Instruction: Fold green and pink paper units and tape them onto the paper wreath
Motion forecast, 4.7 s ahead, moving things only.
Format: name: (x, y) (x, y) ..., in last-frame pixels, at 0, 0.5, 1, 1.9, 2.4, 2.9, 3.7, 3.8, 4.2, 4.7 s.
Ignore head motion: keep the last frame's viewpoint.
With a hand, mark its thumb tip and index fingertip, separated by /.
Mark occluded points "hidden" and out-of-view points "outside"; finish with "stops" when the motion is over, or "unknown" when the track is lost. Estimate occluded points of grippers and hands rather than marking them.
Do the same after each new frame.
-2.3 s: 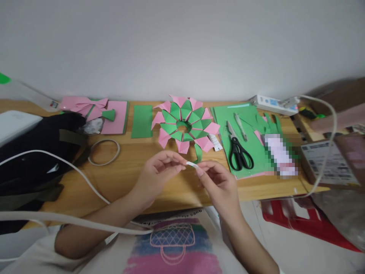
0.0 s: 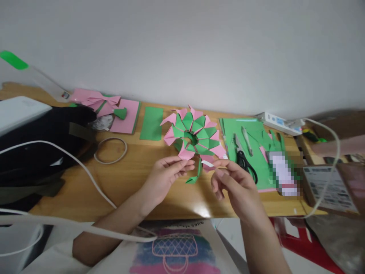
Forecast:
pink and green paper wreath: (191, 138) (185, 136) (185, 137) (192, 136) (191, 137) (187, 137) (181, 137) stops
small white tape strip: (207, 163) (192, 161) (216, 153) (207, 154) (204, 154) (204, 166) (187, 161) stops
left hand: (189, 161)/(187, 160) (194, 162)/(194, 162) (189, 159)/(188, 158) (189, 161)/(187, 160) (188, 162)/(187, 160) (192, 162)/(190, 162) (192, 163)/(195, 162) (192, 163)/(195, 163) (192, 164)/(195, 162) (190, 159)/(192, 161)
right hand: (215, 169)/(211, 167) (194, 160)/(199, 164) (213, 159)/(215, 149) (196, 176)/(208, 153) (197, 171)/(199, 154) (206, 175)/(207, 165) (194, 158)/(194, 162) (193, 159)/(195, 163) (193, 158)/(194, 162) (193, 155)/(196, 158)

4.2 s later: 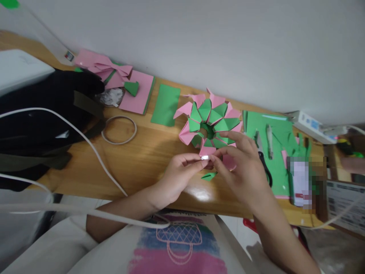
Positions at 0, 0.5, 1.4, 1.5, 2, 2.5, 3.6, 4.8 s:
pink and green paper wreath: (208, 130) (208, 130) (209, 130) (210, 130) (208, 130) (207, 132) (209, 136) (209, 147)
small white tape strip: (205, 158) (206, 157) (205, 157) (206, 157) (206, 158) (203, 163) (210, 167) (224, 150)
folded green paper unit: hidden hidden hidden hidden hidden hidden (181, 160) (178, 170)
left hand: (211, 161)/(215, 160) (210, 156)/(211, 158) (209, 156)/(211, 157) (210, 158)/(214, 158) (207, 159)/(209, 162) (205, 165)/(208, 171) (201, 178)/(206, 178) (213, 152)/(210, 158)
right hand: (213, 155)/(212, 159) (214, 152)/(216, 155) (207, 170)/(209, 157) (210, 170)/(211, 157) (222, 168)/(218, 165) (212, 162)/(206, 173) (220, 169)/(212, 169) (180, 189)/(184, 169)

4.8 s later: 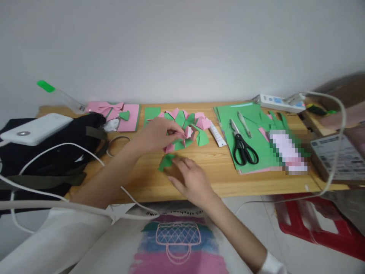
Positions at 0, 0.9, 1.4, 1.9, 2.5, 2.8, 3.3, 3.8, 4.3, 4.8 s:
pink and green paper wreath: (178, 133) (167, 138) (161, 141) (160, 137) (159, 140) (158, 140) (160, 139) (160, 139) (160, 139) (161, 144)
small white tape strip: (189, 132) (186, 146) (184, 153) (178, 152) (172, 152) (173, 156) (175, 154) (176, 155) (177, 156) (188, 155)
folded green paper unit: (167, 162) (202, 147) (199, 140) stops
right hand: (171, 175)/(172, 160) (205, 154)/(203, 148) (186, 155)/(184, 155) (180, 153)/(180, 155) (177, 158)/(174, 158) (179, 158)/(174, 157) (179, 157)/(176, 155) (180, 160)/(176, 157) (183, 160)/(178, 157) (191, 158)/(188, 157)

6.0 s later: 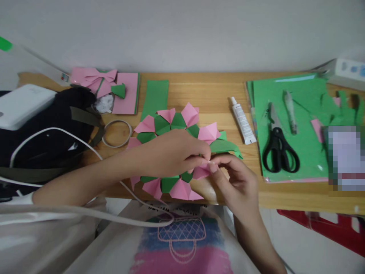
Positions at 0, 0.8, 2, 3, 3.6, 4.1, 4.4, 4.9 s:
left hand: (201, 158)/(197, 169) (208, 156)/(203, 168) (202, 160)/(200, 177) (203, 160)/(205, 175) (204, 163)/(193, 175) unknown
right hand: (210, 165)/(209, 166) (216, 169)/(213, 168) (217, 170)/(216, 180) (220, 172)/(220, 182) (213, 169)/(215, 179) (223, 176)/(220, 185) (215, 171)/(213, 175) (216, 168)/(216, 179)

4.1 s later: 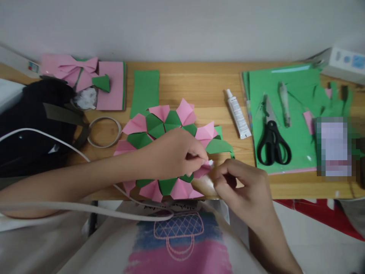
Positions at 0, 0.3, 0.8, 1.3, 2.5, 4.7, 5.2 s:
pink and green paper wreath: (165, 150) (166, 150) (166, 151) (168, 151) (168, 152) hidden (172, 153)
small white tape strip: hidden hidden hidden (211, 165) (213, 166) (230, 155) hidden
right hand: (219, 174)/(216, 183) (211, 169)/(209, 172) (212, 166)/(212, 176) (216, 170)/(218, 181) (217, 168)/(219, 180) (237, 158)/(232, 170) (49, 77)/(68, 77)

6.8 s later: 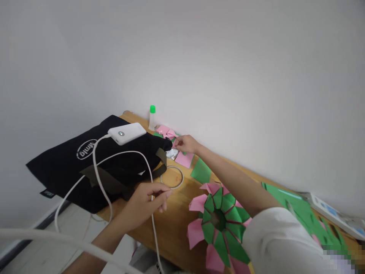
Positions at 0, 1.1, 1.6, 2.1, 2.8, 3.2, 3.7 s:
left hand: (171, 193)/(168, 205) (179, 197)/(178, 203) (233, 223)/(232, 224) (257, 244)/(258, 254) (258, 247)/(255, 256) (258, 242)/(254, 253) (256, 242)/(255, 252)
right hand: (174, 149)/(174, 144) (181, 145)/(177, 145) (290, 236)/(277, 235) (272, 261)/(261, 251) (266, 251)/(266, 266) (265, 251)/(263, 260) (261, 253)/(265, 252)

